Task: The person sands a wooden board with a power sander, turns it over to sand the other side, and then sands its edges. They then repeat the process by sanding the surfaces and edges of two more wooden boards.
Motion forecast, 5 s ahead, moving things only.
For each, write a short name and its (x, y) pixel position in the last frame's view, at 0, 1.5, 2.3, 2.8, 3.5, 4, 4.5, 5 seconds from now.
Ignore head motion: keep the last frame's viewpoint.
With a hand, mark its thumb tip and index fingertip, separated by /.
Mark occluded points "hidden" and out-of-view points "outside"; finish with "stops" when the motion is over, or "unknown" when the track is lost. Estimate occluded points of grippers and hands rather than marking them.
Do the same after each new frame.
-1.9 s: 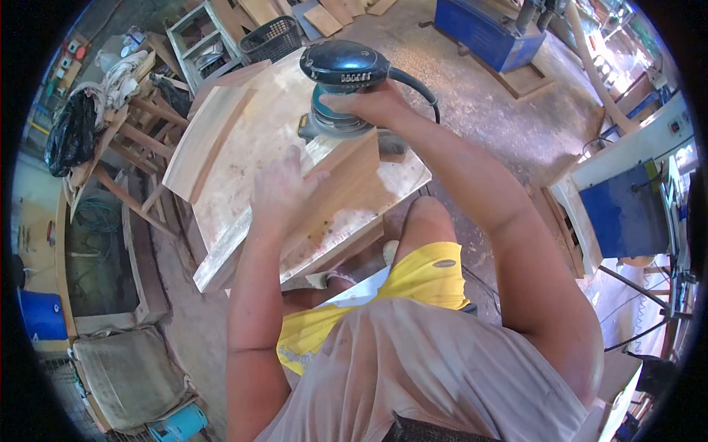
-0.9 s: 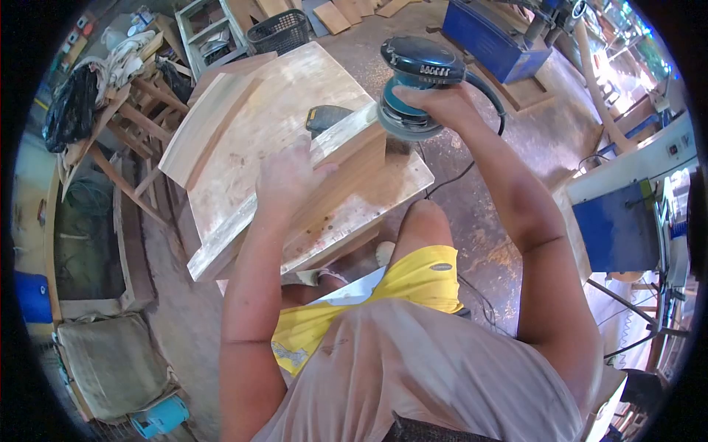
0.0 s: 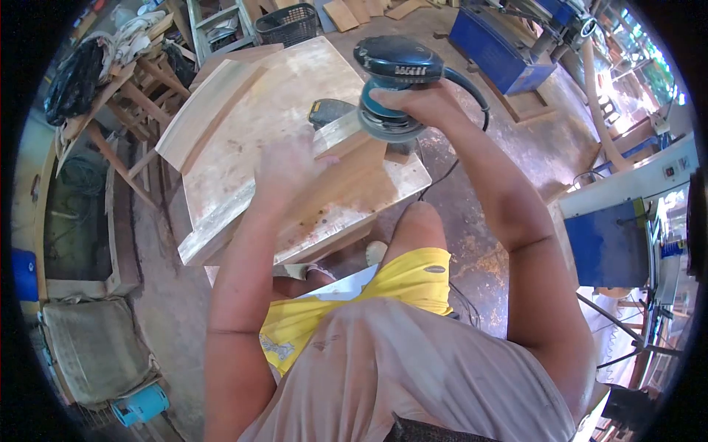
teal and black orbital sander: (395, 87) (360, 70) (365, 65) (358, 69) (373, 62) (375, 61) (392, 71) (440, 88)
right hand: (376, 97)/(385, 78) (340, 81)/(351, 61) (340, 76)/(355, 55) (337, 81)/(348, 61) (350, 72)/(363, 54) (351, 69)/(363, 52) (374, 77)/(383, 60) (419, 98)/(430, 85)

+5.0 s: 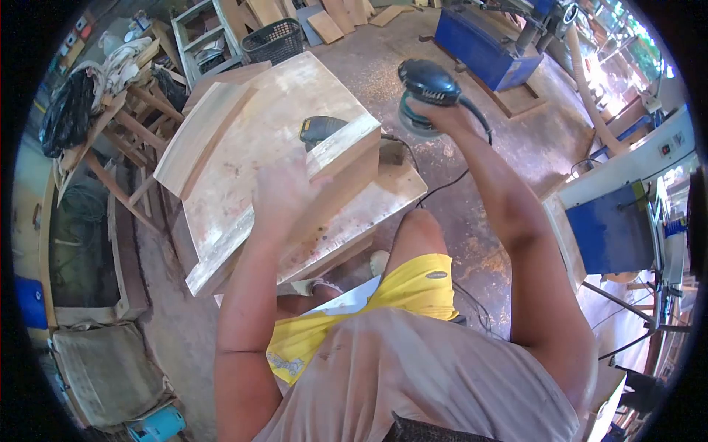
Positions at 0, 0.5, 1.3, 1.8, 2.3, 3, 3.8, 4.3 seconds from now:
teal and black orbital sander: (426, 96) (362, 107) (420, 79) (427, 94) (445, 113) (516, 174) (499, 192) (500, 193)
pale wooden board: (301, 199) (313, 215) (329, 209) (434, 280) (434, 280) (289, 262) (282, 278) (261, 292)
left hand: (328, 181)/(298, 160) (341, 180)/(298, 128) (340, 188)/(308, 139) (444, 77)/(410, 32) (408, 144)/(380, 103) (255, 279)/(253, 257) (283, 298)/(276, 273) (304, 330)/(293, 304)
right hand: (406, 108)/(416, 93) (343, 121)/(348, 102) (395, 86)/(406, 67) (396, 105)/(405, 73) (425, 125)/(433, 103) (505, 171)/(518, 155) (489, 185)/(509, 167) (489, 185)/(511, 165)

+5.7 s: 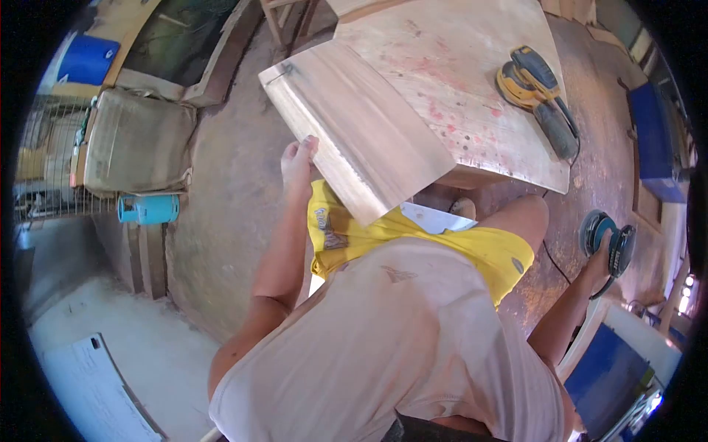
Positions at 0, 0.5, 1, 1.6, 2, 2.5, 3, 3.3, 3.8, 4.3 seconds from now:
teal and black orbital sander: (607, 240) (612, 248) (615, 283) (607, 285) (597, 276) (591, 287) (592, 286) (594, 273) (593, 274) (593, 268)
pale wooden board: (356, 127) (360, 103) (438, 90) (446, 121) (460, 113) (436, 116) (442, 114) stops
left hand: (306, 137)/(310, 143) (345, 81)/(334, 63) (497, 77)/(485, 69) (465, 111)/(470, 99) (468, 189)/(489, 163) (468, 89)/(469, 74) (493, 165)/(493, 152) (581, 231)/(571, 240) (631, 253)/(600, 276) (599, 233)/(572, 257)
right hand: (609, 230)/(616, 235) (615, 238)/(621, 244) (618, 275)/(628, 282) (610, 277)/(618, 284) (599, 269)/(607, 274) (595, 281)/(600, 287) (595, 279)/(600, 284) (597, 267)/(605, 272) (595, 266)/(604, 270) (595, 259)/(605, 263)

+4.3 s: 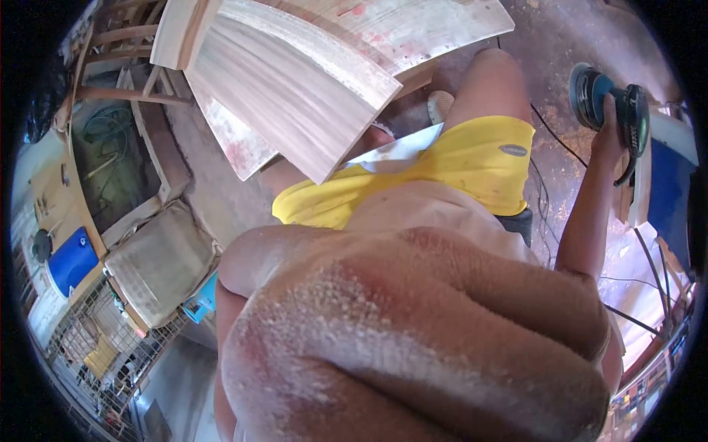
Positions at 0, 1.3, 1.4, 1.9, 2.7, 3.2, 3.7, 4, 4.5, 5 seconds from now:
teal and black orbital sander: (610, 106) (607, 115) (605, 115) (607, 110) outside (371, 6) (345, 20) (345, 25) stops
pale wooden board: (293, 86) (299, 70) (299, 73) (294, 78) (278, 91) (269, 95) (247, 116) (237, 114) (241, 118) (236, 123)
left hand: (362, 376)/(433, 315) (388, 124)/(387, 106) (365, 90)/(362, 68) (326, 64)/(315, 34) (276, 98)/(248, 83) (292, 168)/(302, 157) (251, 191)/(261, 181) (217, 185)/(227, 174) (221, 183)/(229, 181) (220, 177)/(230, 168)
right hand: (606, 96)/(621, 93) (608, 106)/(618, 107) (603, 104)/(615, 106) (604, 100)/(616, 102) outside (344, 28)/outside (327, 45)/(344, 19) (330, 52)/(345, 24) (342, 50)/(357, 27) (354, 109)/(354, 74)

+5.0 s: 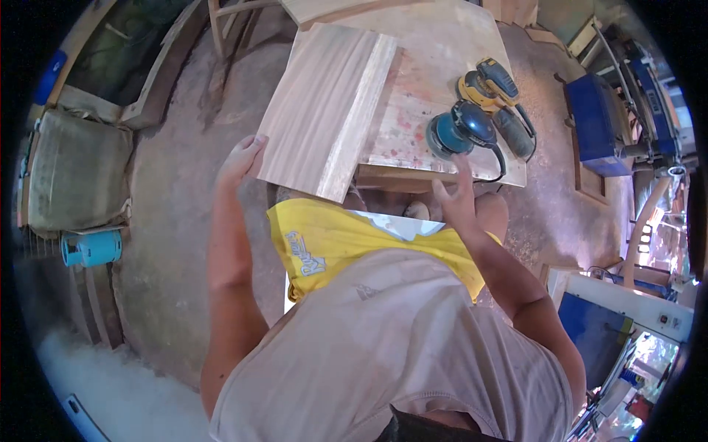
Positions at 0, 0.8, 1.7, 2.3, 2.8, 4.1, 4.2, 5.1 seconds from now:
pale wooden board: (325, 110) (347, 110) (516, 25) (501, 38) (488, 40) (496, 39) stops
pale wooden board: (332, 9) (332, 9) (332, 9) (332, 9) (332, 9) (332, 9) (332, 9) outside
left hand: (263, 136)/(268, 138) (302, 147)/(303, 146) (509, 23)/(496, 27) (504, 36)/(497, 41) (407, 34)/(395, 28) (319, 38)/(296, 32) (307, 19)/(285, 21) outside/(284, 3)
right hand: (441, 176)/(459, 158) (388, 162)/(379, 153) (567, 54)/(564, 52) (545, 62)/(542, 62) (543, 69)/(534, 76) (470, 45)/(473, 30) (445, 95)/(448, 68) (441, 108)/(444, 89)

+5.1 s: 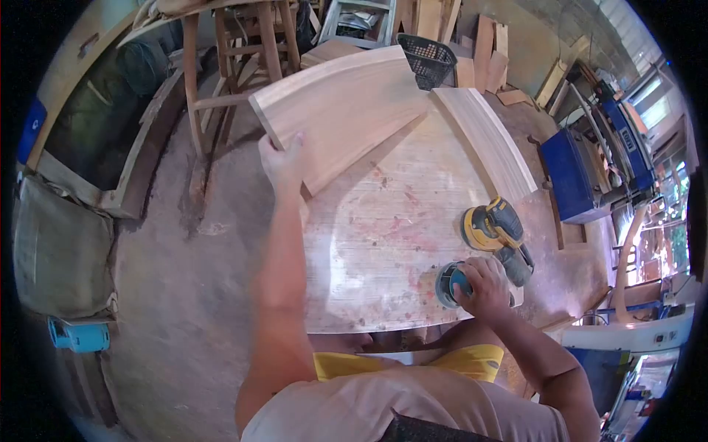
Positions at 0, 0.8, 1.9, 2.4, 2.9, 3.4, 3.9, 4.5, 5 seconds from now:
teal and black orbital sander: (466, 283) (466, 286) (465, 272) (498, 292) (485, 236) (443, 151) (438, 146) (441, 141) (451, 116)
pale wooden board: (341, 113) (390, 225) (441, 286) (430, 307) (430, 307) (398, 277) (405, 274) (405, 272) (412, 261)
left hand: (302, 136)/(277, 137) (362, 314)/(324, 306) (378, 368)/(364, 362) (525, 353)/(519, 312) (501, 344)/(501, 302) (379, 324)/(348, 293) (380, 322)/(353, 293) (378, 325)/(350, 294) (377, 322)/(349, 288)
right hand: (461, 286)/(465, 267) (462, 290)/(469, 274) (465, 303)/(467, 273) (481, 346)/(499, 302) (482, 292)/(497, 239) (437, 174)/(439, 144) (431, 169)/(434, 140) (434, 162)/(437, 137) (443, 127)/(451, 109)

